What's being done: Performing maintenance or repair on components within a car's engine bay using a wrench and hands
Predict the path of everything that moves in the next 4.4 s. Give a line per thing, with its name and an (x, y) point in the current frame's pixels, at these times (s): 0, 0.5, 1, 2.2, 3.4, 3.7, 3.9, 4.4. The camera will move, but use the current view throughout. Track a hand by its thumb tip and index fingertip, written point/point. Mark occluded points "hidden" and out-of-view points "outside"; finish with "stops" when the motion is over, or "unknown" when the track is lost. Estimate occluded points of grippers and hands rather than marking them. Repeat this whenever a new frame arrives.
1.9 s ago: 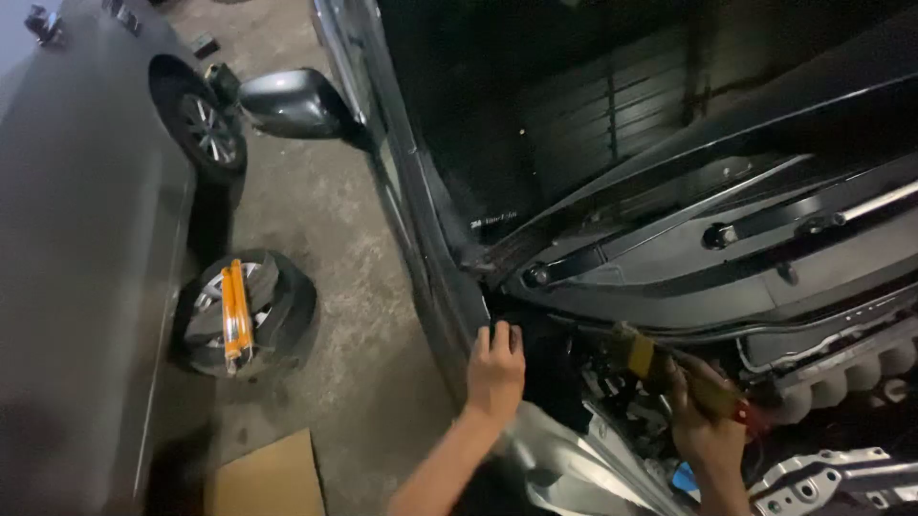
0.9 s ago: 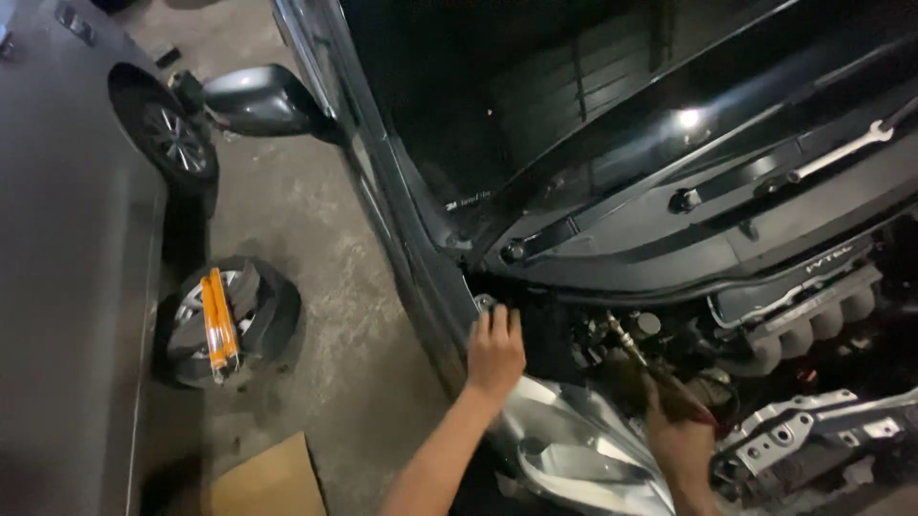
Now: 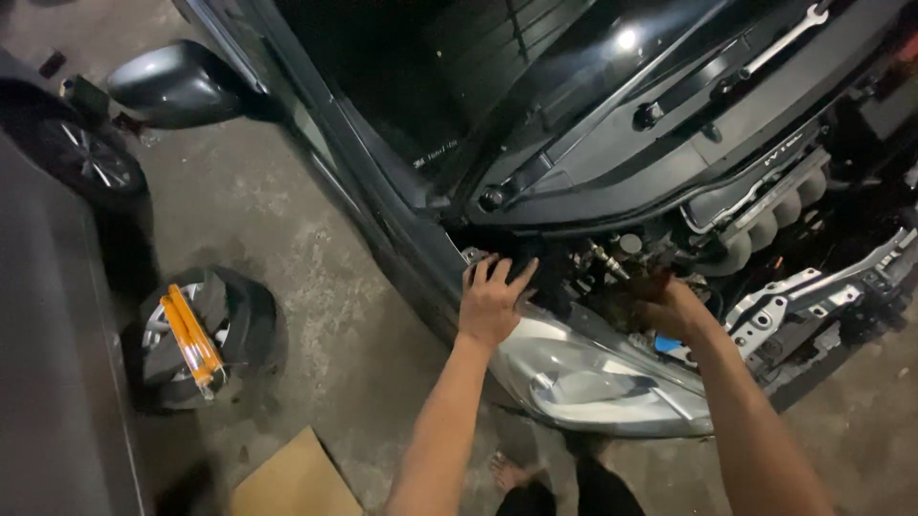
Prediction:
black cloth rag: (534, 280) (553, 283) (549, 274) (551, 274) (555, 270) stops
left hand: (523, 288)/(536, 259) (546, 284)/(547, 268) (556, 285)/(551, 267) (563, 284)/(555, 267) stops
right hand: (630, 311)/(631, 301) (611, 300)/(608, 286) (622, 318)/(622, 304) (624, 291)/(628, 290) (623, 290)/(629, 279) (616, 303)/(623, 296) (619, 297)/(623, 287) (626, 303)/(624, 301)

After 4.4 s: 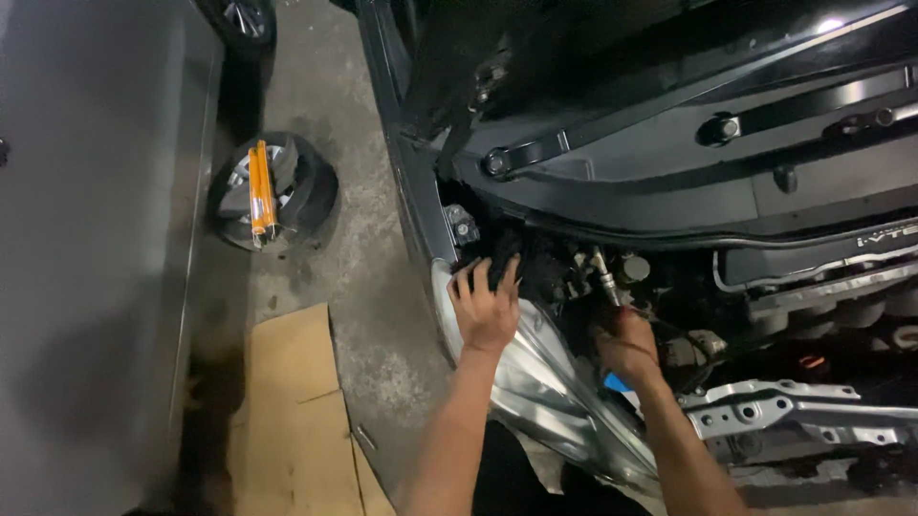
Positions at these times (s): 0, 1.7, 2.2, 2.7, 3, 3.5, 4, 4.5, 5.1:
paintbrush with yellow band and red-tipped handle: (614, 327) hidden hidden (773, 469) (770, 466) (791, 500) outside outside (672, 298)
black cloth rag: (509, 258) (558, 300) (557, 301) (565, 304) (553, 299) (561, 305) (557, 294) (588, 356) (591, 336)
left hand: (514, 280)/(516, 258) (605, 333)/(597, 328) (582, 332)/(591, 327) (617, 322)/(611, 322) (600, 323)/(591, 316) (610, 328)/(610, 300) (595, 327)/(595, 307) (587, 388)/(593, 372) (593, 372)/(580, 328)

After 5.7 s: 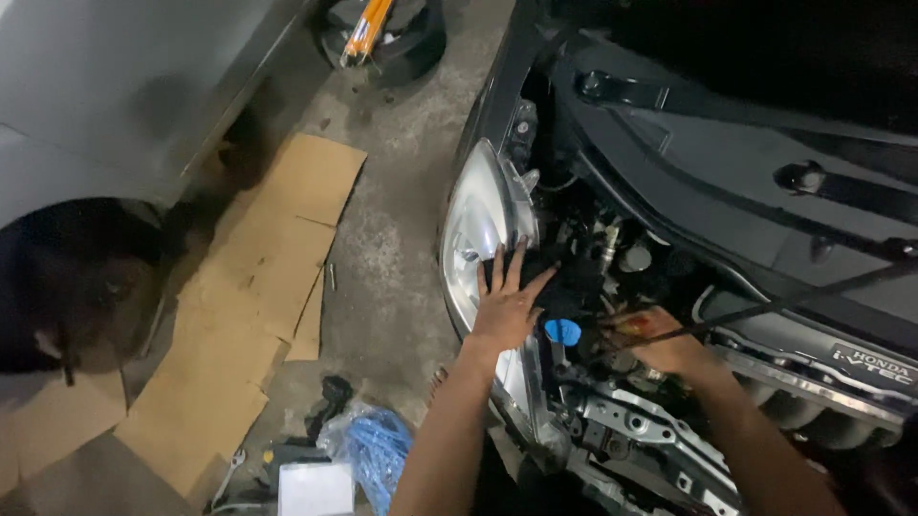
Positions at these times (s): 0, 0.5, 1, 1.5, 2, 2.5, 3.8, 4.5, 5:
paintbrush with yellow band and red-tipped handle: (620, 325) (624, 329) (609, 361) (627, 288) (617, 302) (622, 311) (649, 289) (637, 302) (626, 301)
right hand: (622, 347)/(611, 329) (619, 352)/(623, 347) (604, 367)/(613, 374) (627, 284)/(615, 292) (606, 313)/(615, 314) (617, 318)/(606, 314) (632, 315)/(634, 299) (625, 316)/(613, 296) (611, 315)/(611, 300)

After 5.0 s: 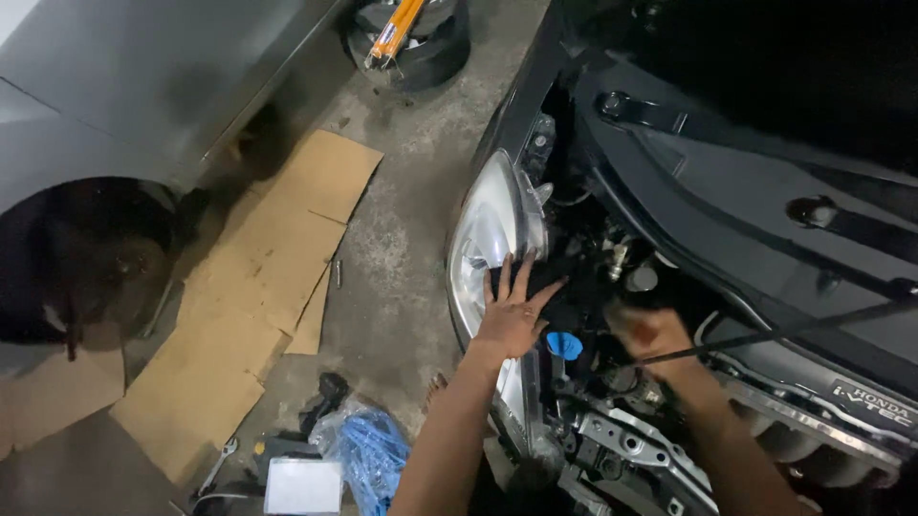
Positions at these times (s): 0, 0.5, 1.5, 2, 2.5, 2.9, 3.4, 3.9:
paintbrush with yellow band and red-tipped handle: (628, 321) (614, 366) (703, 349) (689, 350) (690, 347) (684, 352) (690, 351) (682, 349)
black cloth rag: (559, 294) (557, 295) (557, 297) (595, 281) (586, 313) (587, 320) (591, 321) (595, 319)
left hand: (546, 324)/(563, 282) (545, 326)/(561, 284) (553, 314)/(574, 294) (579, 302)/(603, 275) (590, 344)/(590, 342) (577, 362)/(578, 360) (606, 370)/(597, 353) (593, 359)/(591, 358)
right hand: (613, 333)/(614, 319) (627, 382)/(611, 371) (699, 396)/(686, 355) (686, 394)/(678, 355) (687, 387)/(679, 353) (685, 403)/(681, 347) (675, 401)/(683, 349) (667, 401)/(678, 349)

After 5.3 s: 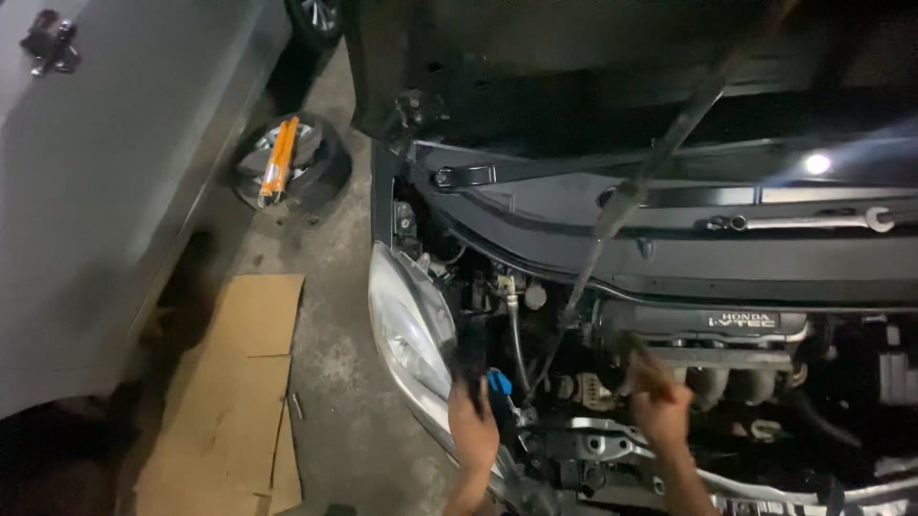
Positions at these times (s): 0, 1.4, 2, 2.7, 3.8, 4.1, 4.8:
paintbrush with yellow band and red-tipped handle: (643, 367) (685, 355) (627, 334) (790, 350) (856, 363) (836, 364) (706, 355)
black cloth rag: (473, 358) (645, 398) (621, 413) (643, 409) (635, 407) (645, 406) (635, 401)
left hand: (483, 383)/(468, 367) (639, 420)/(632, 385) (612, 385)/(605, 372) (651, 406)/(644, 364) (654, 408)/(631, 357) (673, 409)/(637, 359) (649, 415)/(629, 375)
right hand: (645, 398)/(638, 350) (676, 368)/(673, 358) (608, 331)/(624, 353) (788, 324)/(802, 353) (837, 357)/(837, 349) (826, 365)/(826, 374) (691, 370)/(698, 360)

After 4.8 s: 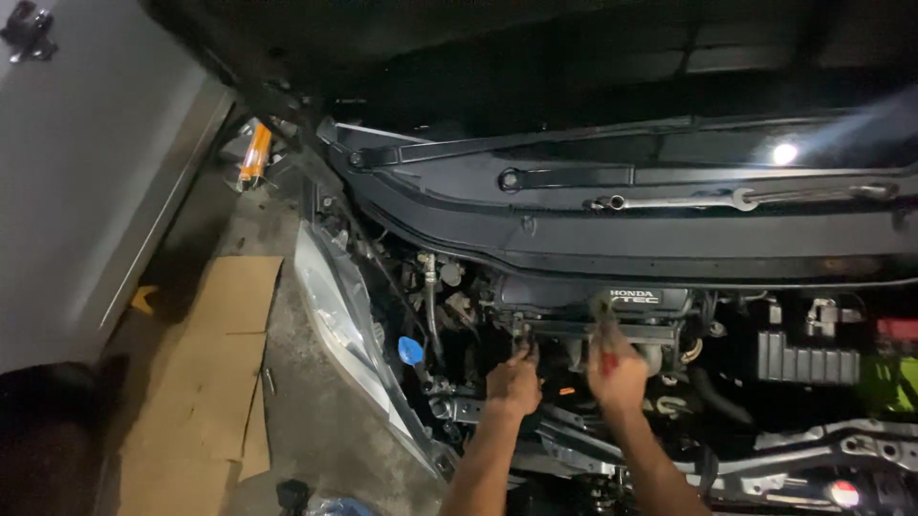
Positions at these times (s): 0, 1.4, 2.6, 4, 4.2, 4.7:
paintbrush with yellow band and red-tipped handle: (605, 330) (717, 330) (599, 341) (668, 324) (679, 324) (682, 337)
left hand: (549, 385)/(538, 348) (548, 385)/(538, 333) (543, 385)/(540, 340) (563, 386)/(531, 331) (565, 373)/(527, 329) (540, 366)/(524, 333)
right hand: (589, 343)/(599, 335) (711, 308)/(718, 326) (604, 363)/(607, 325) (647, 331)/(651, 330) (662, 333)/(667, 320) (683, 363)/(685, 325)

